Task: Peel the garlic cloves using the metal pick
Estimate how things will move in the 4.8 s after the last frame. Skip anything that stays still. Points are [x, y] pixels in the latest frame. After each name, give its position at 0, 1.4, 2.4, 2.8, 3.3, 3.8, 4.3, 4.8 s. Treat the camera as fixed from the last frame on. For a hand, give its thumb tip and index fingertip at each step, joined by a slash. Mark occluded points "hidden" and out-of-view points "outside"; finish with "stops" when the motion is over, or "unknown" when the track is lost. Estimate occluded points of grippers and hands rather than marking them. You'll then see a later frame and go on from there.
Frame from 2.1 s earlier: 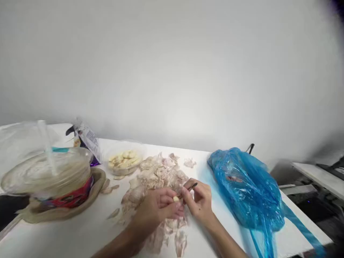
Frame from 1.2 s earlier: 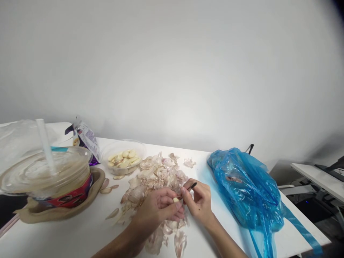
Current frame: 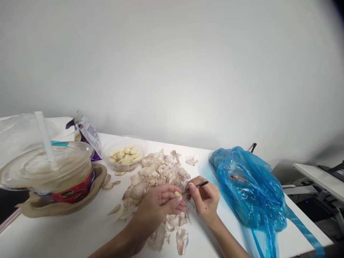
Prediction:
garlic clove: [178, 195] [169, 182] [172, 184] [173, 189] [174, 188] hidden hidden hidden
left hand: [185, 198]/[184, 194] [175, 183]/[170, 184] [176, 184]/[169, 183] [181, 190]/[175, 189] [179, 188]/[175, 188] [168, 180]/[171, 178] [168, 179]/[169, 180] [162, 174]/[164, 179]
right hand: [191, 186]/[189, 193] [199, 184]/[194, 185] [192, 186]/[189, 185] [195, 182]/[192, 183] [197, 181]/[193, 183] [194, 183]/[192, 184] [196, 185]/[193, 186] [191, 184]/[188, 187]

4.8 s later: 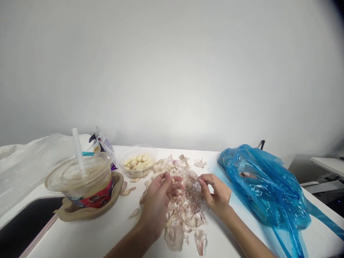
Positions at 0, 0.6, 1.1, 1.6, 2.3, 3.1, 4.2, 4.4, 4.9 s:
garlic clove: hidden hidden hidden hidden [191, 186] [190, 185] [189, 184] [185, 183] [178, 177]
metal pick (tweezers): [202, 181] [204, 180] [207, 188] [216, 184] [217, 186] [220, 188] [214, 186] [212, 182] [204, 187]
left hand: [174, 173]/[176, 178] [181, 178]/[179, 177] [177, 173]/[183, 182] [184, 179]/[188, 182] [196, 188]/[194, 183] [194, 187]/[194, 184] [195, 186]/[191, 180] [191, 184]/[187, 178] [182, 176]/[181, 172]
right hand: [202, 181]/[199, 184] [204, 182]/[202, 183] [206, 189]/[204, 190] [209, 186]/[209, 181] [212, 189]/[210, 182] [217, 190]/[213, 185] [210, 189]/[207, 184] [209, 184]/[206, 178] [201, 192]/[196, 185]

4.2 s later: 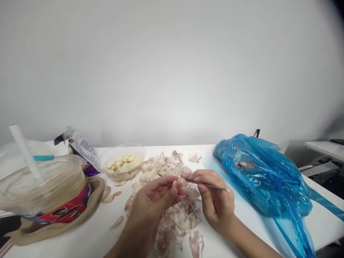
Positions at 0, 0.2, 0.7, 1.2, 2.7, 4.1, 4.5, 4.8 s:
garlic clove: [175, 184] [171, 183] [163, 177] [164, 177] [171, 182] [168, 181] [167, 180] [164, 178]
metal pick (tweezers): [205, 184] [203, 179] [194, 186] [192, 182] [190, 185] [197, 177] [197, 179] [195, 181]
left hand: [182, 186]/[178, 180] [178, 184]/[174, 178] [167, 175]/[168, 171] [170, 178]/[167, 175] [173, 183]/[168, 181] [170, 183]/[169, 183] [170, 182]/[169, 184] [167, 180]/[167, 184]
right hand: [201, 188]/[195, 182] [200, 182]/[195, 176] [191, 192]/[184, 185] [191, 189]/[184, 182] [188, 190]/[181, 185] [195, 181]/[189, 177] [195, 183]/[188, 179] [194, 184]/[187, 180]

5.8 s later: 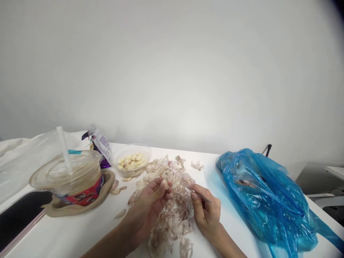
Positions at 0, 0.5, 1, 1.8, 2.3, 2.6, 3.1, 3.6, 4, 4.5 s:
garlic clove: [165, 183] [168, 185] [170, 190] [172, 188] stops
metal pick (tweezers): [195, 191] [195, 195] [193, 192] [196, 191] [193, 198] [193, 197] [194, 199] [193, 200] [193, 200] [190, 198]
left hand: [167, 183]/[168, 182] [170, 188]/[169, 185] [176, 193]/[171, 189] [173, 190]/[170, 184] [171, 192]/[170, 192] [172, 194]/[171, 194] [172, 195]/[167, 182] [170, 197]/[169, 186] [169, 193]/[174, 193] [168, 195]/[171, 188]
right hand: [196, 196]/[190, 188] [194, 197]/[188, 191] [191, 193]/[186, 193] [193, 195]/[187, 188] [190, 200]/[184, 193] [189, 199]/[184, 193] [192, 200]/[185, 195] [195, 202]/[185, 198] [192, 202]/[184, 199] [188, 200]/[181, 192]

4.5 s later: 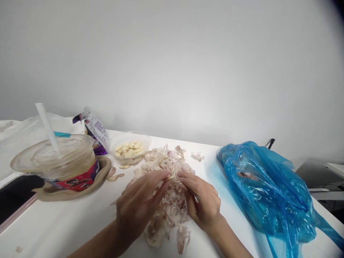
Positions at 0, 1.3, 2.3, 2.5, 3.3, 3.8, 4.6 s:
garlic clove: [171, 178] hidden hidden hidden [152, 194] [165, 186] [168, 185]
metal pick (tweezers): [189, 189] [189, 191] [194, 172] [193, 140] hidden [185, 176] [188, 184]
left hand: [166, 184]/[168, 178] [160, 166]/[160, 174] [165, 173]/[170, 166] [164, 175]/[173, 174] [162, 198]/[162, 192] [168, 188]/[169, 181] [173, 185]/[174, 180]
right hand: [187, 190]/[180, 182] [185, 190]/[180, 186] [188, 174]/[181, 171] [183, 141]/[171, 138] unknown

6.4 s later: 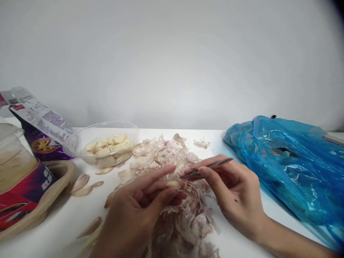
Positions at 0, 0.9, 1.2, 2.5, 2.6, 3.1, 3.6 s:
metal pick (tweezers): [207, 168] [210, 181] [208, 178] [207, 170] [207, 170] [207, 172] [210, 173]
left hand: [182, 186]/[174, 167] [178, 184]/[174, 175] [178, 186]/[176, 179] [181, 188]/[180, 181] [181, 189]/[179, 180] [183, 188]/[173, 167] [179, 187]/[177, 184]
right hand: [201, 171]/[194, 177] [201, 187]/[194, 182] [201, 185]/[193, 183] [204, 173]/[195, 178] [204, 174]/[194, 176] [203, 177]/[192, 180] [204, 179]/[196, 178]

